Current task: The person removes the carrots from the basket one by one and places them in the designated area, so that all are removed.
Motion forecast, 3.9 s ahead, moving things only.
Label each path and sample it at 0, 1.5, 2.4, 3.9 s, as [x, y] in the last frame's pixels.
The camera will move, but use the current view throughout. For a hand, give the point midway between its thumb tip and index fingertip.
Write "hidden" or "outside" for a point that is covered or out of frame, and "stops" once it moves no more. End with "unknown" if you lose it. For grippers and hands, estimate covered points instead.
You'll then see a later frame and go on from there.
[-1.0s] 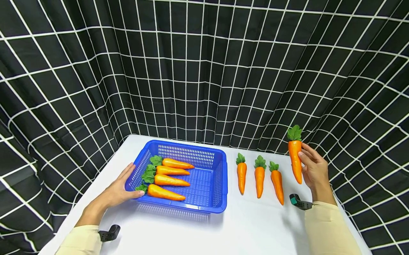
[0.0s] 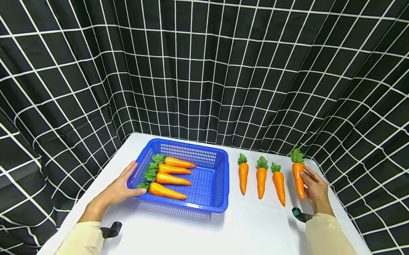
orange toy carrot with green leaves: [298, 176] [296, 187] [297, 186] [294, 185]
right hand: [305, 169] [304, 182] [305, 183] [331, 144]

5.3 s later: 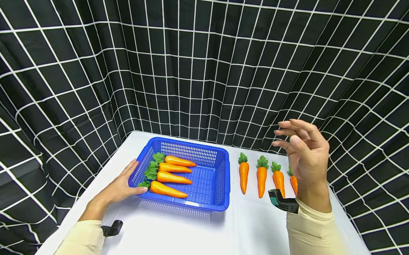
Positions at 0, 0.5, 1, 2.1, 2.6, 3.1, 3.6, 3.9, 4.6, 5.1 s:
right hand: [294, 129] [257, 127] [217, 133] [180, 157] [172, 167] [167, 174] [165, 179] [163, 183] [164, 190] [161, 190]

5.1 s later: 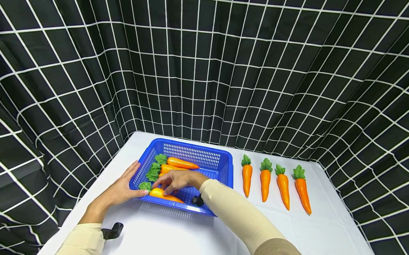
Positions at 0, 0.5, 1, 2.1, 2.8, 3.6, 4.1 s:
orange toy carrot with green leaves: [162, 194] [163, 194] [167, 184] [200, 150] [234, 148] [268, 162] [280, 175]
right hand: [162, 192] [162, 193] [165, 178] [206, 140] [244, 137] [284, 151] [297, 165]

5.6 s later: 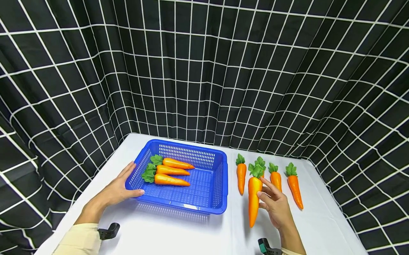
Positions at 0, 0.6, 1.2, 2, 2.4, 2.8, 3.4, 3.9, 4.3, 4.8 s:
orange toy carrot with green leaves: [254, 193] [250, 202] [246, 209] [246, 214] [245, 217] [245, 217] [246, 216] [245, 217] stops
right hand: [263, 185] [259, 193] [255, 201] [252, 206] [251, 207] [252, 207] [253, 206] [253, 206] [256, 205] [264, 190]

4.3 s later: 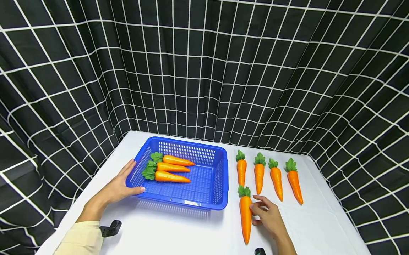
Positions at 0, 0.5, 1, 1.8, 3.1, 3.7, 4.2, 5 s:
right hand: [256, 201] [264, 186] [272, 175] [285, 159] [263, 136] [235, 136] [216, 140] [194, 146]

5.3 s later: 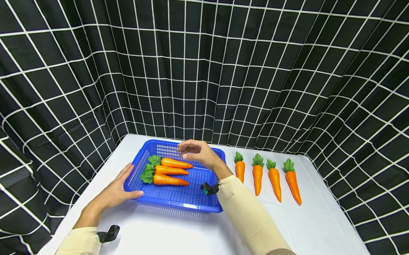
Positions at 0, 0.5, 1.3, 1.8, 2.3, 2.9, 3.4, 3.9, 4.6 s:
orange toy carrot with green leaves: [166, 180] [166, 180] [166, 180] [166, 180] [165, 180] [164, 187] [164, 197] stops
right hand: [185, 152] [176, 160] [167, 172] [164, 174] [165, 177] [162, 183] [163, 194] stops

